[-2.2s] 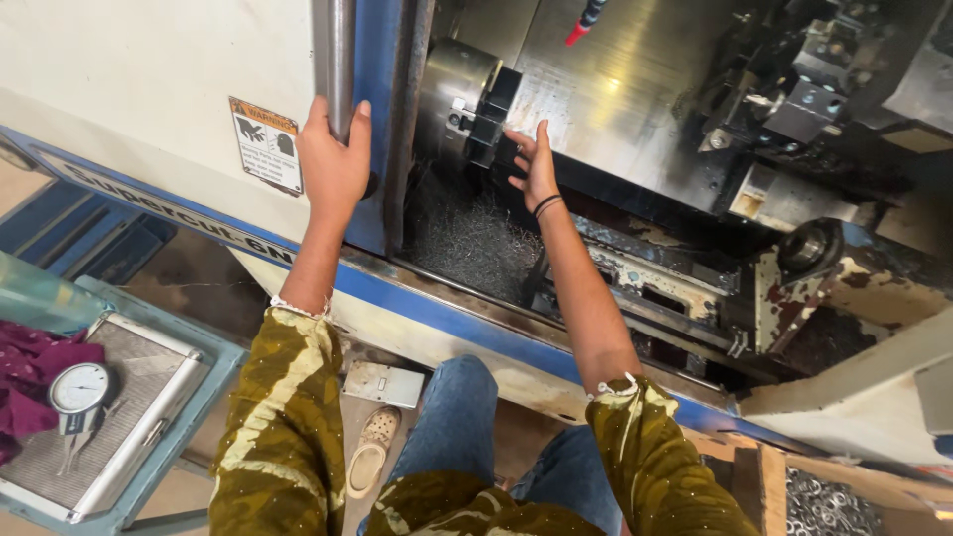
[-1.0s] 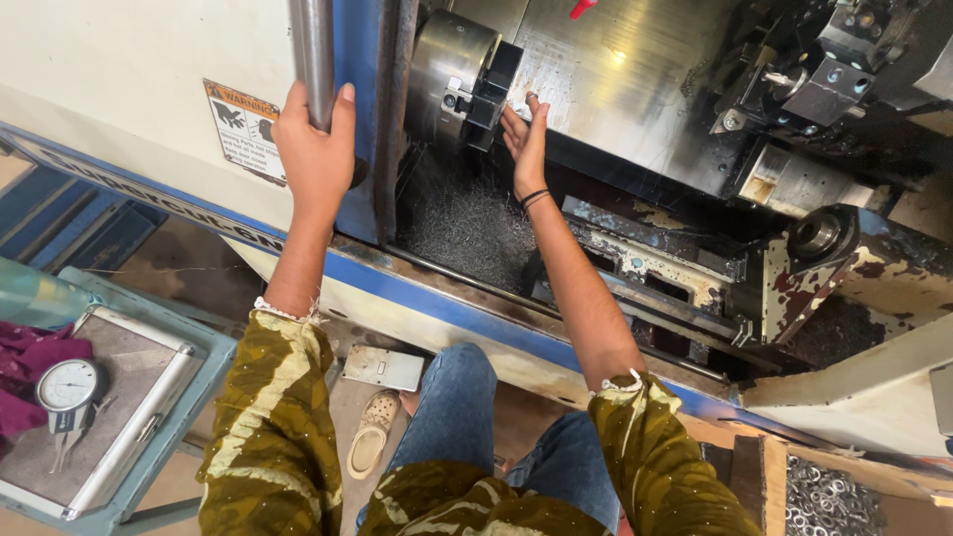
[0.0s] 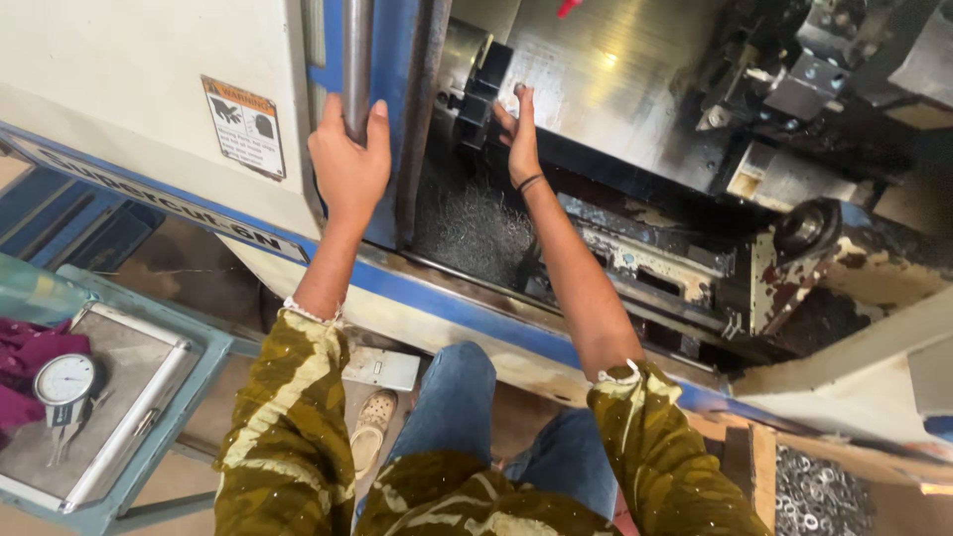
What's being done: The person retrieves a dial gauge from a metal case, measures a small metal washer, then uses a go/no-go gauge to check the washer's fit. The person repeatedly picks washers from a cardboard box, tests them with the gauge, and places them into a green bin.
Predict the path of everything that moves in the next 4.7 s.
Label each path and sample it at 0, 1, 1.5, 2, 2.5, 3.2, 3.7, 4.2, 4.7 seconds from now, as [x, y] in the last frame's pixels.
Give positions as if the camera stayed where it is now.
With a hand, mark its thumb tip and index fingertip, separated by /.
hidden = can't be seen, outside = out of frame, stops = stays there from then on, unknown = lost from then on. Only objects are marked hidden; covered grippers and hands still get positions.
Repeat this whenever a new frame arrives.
blue sliding machine door with steel handle: [372, 104] [564, 193] [726, 237] [795, 263] [833, 459] stops
small metal washer: [520, 89] [876, 367] outside outside outside outside outside hidden hidden
left hand: [382, 103]/[362, 116] [691, 272]/[673, 243] [840, 338]/[837, 317] [920, 364]/[926, 344] [908, 457]/[891, 367] outside outside outside outside
right hand: [534, 103]/[522, 92] [797, 360]/[904, 369] outside outside outside outside outside outside outside

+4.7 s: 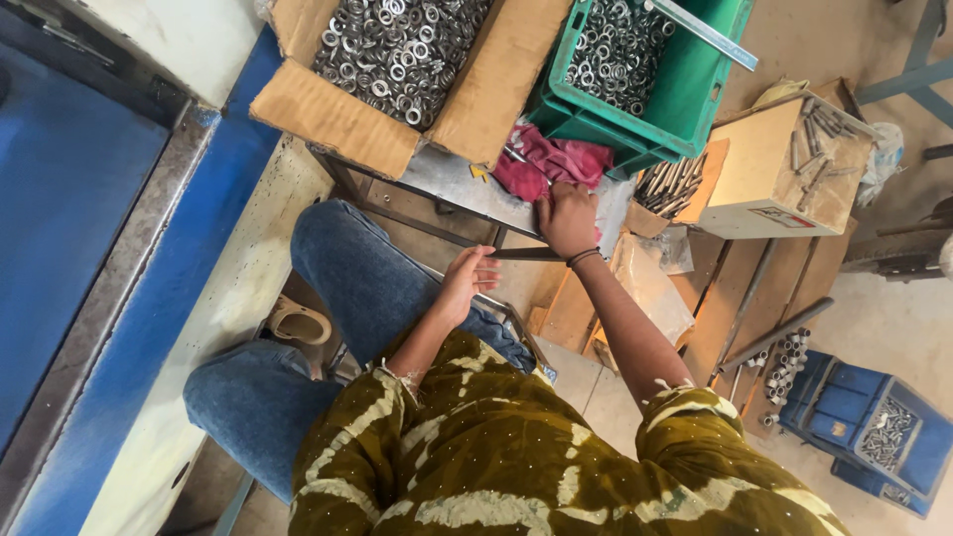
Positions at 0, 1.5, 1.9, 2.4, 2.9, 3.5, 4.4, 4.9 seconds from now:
small metal washer: hidden [506, 255] [491, 250] [476, 240] [477, 236] [320, 288] [276, 313] [283, 312]
steel go/no-go plug gauge: [521, 159] [521, 159] [521, 159] [521, 159] [530, 150] [386, 237] [230, 368] [229, 374]
left hand: [477, 250]/[490, 251] [489, 250]/[505, 248] [478, 243]/[491, 241] [469, 238]/[476, 231] [467, 236]/[481, 235] [315, 296]/[314, 271] [287, 318]/[270, 305] [293, 316]/[278, 304]
right hand: [539, 198]/[550, 199] [504, 264]/[514, 257] [506, 271]/[500, 252] [515, 186]/[530, 180] [527, 158]/[537, 144] [416, 207]/[414, 206] [290, 310]/[279, 305] [295, 312]/[278, 310]

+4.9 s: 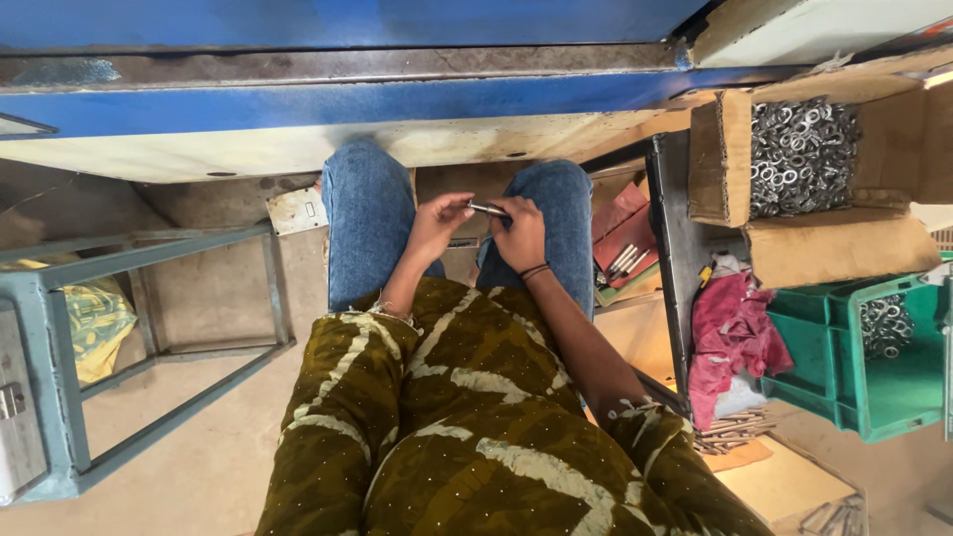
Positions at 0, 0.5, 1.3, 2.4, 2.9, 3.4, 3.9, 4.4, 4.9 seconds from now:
small metal washer: [469, 204] [468, 206] [470, 210] [470, 211] [472, 205] [469, 211] [450, 197] [461, 201] [465, 203]
steel go/no-go plug gauge: [491, 211] [489, 210] [488, 212] [483, 213] [487, 208] [490, 211] [509, 202] [487, 207] [488, 207]
left hand: [472, 214]/[472, 196] [472, 214]/[472, 198] [470, 209]/[466, 216] [471, 217]/[472, 206] [462, 201]/[475, 203] [464, 202]/[478, 204] [448, 193]/[457, 189] [461, 203]/[467, 193] [465, 205]/[471, 193]
right hand: [494, 217]/[489, 203] [494, 218]/[489, 201] [492, 220]/[484, 205] [485, 224]/[480, 207] [483, 216]/[487, 204] [489, 213]/[496, 203] [506, 204]/[513, 197] [489, 216]/[493, 203] [487, 214]/[493, 202]

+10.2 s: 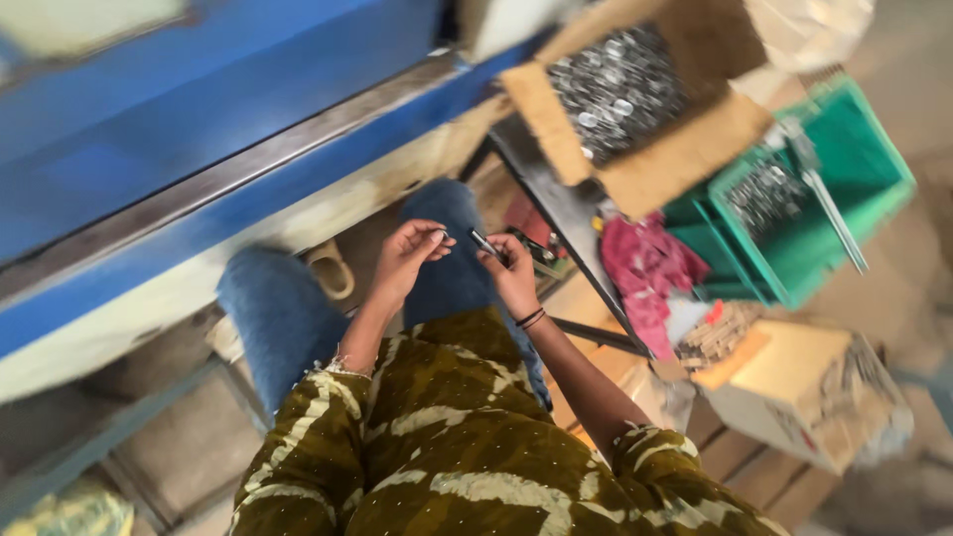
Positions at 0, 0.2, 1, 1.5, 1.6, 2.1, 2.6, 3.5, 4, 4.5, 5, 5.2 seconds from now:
small metal washer: [444, 235] [501, 230] [514, 249] [381, 247] [369, 254] [365, 260] [375, 261] [378, 260] [376, 259] [366, 263] [365, 265] [347, 258]
steel go/no-go plug gauge: [487, 246] [526, 249] [527, 267] [402, 249] [390, 255] [381, 260] [384, 260] [387, 260] [387, 260] [386, 261] [385, 261] [393, 254]
left hand: [437, 233]/[442, 228] [495, 232]/[497, 229] [508, 256]/[508, 250] [386, 256]/[379, 249] [377, 259]/[368, 252] [375, 267]/[369, 252] [372, 258]/[372, 268] [375, 266]/[376, 258] [368, 260]/[378, 254] [361, 259]/[371, 257] [360, 260]/[368, 259] [344, 254]/[353, 256]
right hand: [482, 253]/[485, 243] [522, 258]/[521, 255] [520, 273]/[518, 270] [402, 257]/[401, 247] [391, 260]/[389, 250] [392, 265]/[380, 255] [393, 266]/[380, 256] [394, 267]/[379, 255] [392, 267]/[382, 253] [389, 267]/[389, 253] [391, 267]/[389, 253] [399, 257]/[397, 246]

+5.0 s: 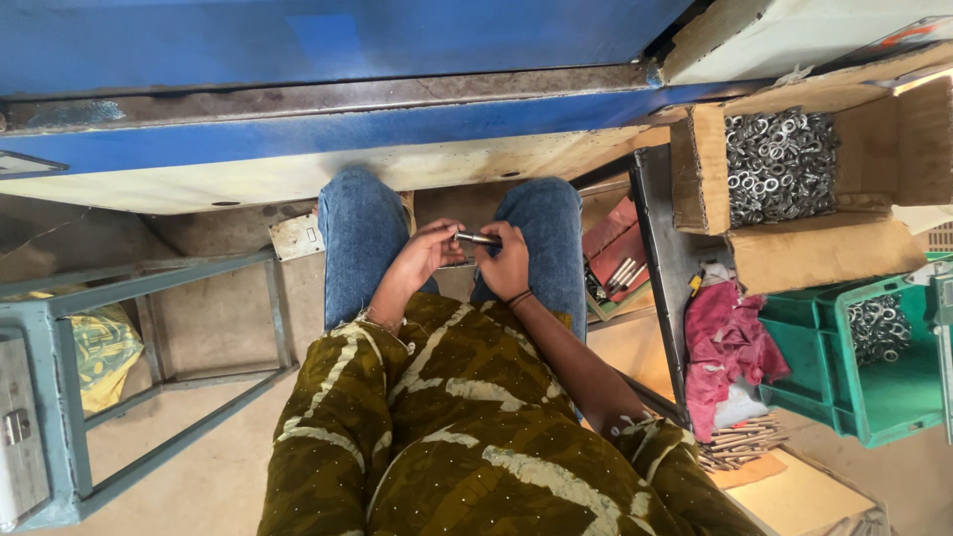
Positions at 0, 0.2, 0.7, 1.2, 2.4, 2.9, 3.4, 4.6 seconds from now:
small metal washer: [456, 234] [444, 221] [457, 225] [460, 228] [456, 230] [453, 235] [456, 236] [634, 286]
steel go/no-go plug gauge: [478, 238] [487, 235] [482, 234] [484, 236] [478, 237] [474, 240] [477, 241] [659, 298]
left hand: [454, 227]/[460, 229] [443, 217]/[449, 221] [453, 226]/[462, 216] [461, 235]/[462, 223] [458, 225]/[453, 244] [455, 222]/[449, 252] [459, 225]/[455, 250] [643, 286]/[634, 282]
right hand: [481, 246]/[485, 232] [491, 240]/[495, 228] [487, 241]/[490, 229] [487, 243]/[489, 229] [485, 246]/[485, 233] [482, 249]/[480, 236] [485, 249]/[483, 235] [649, 303]/[660, 291]

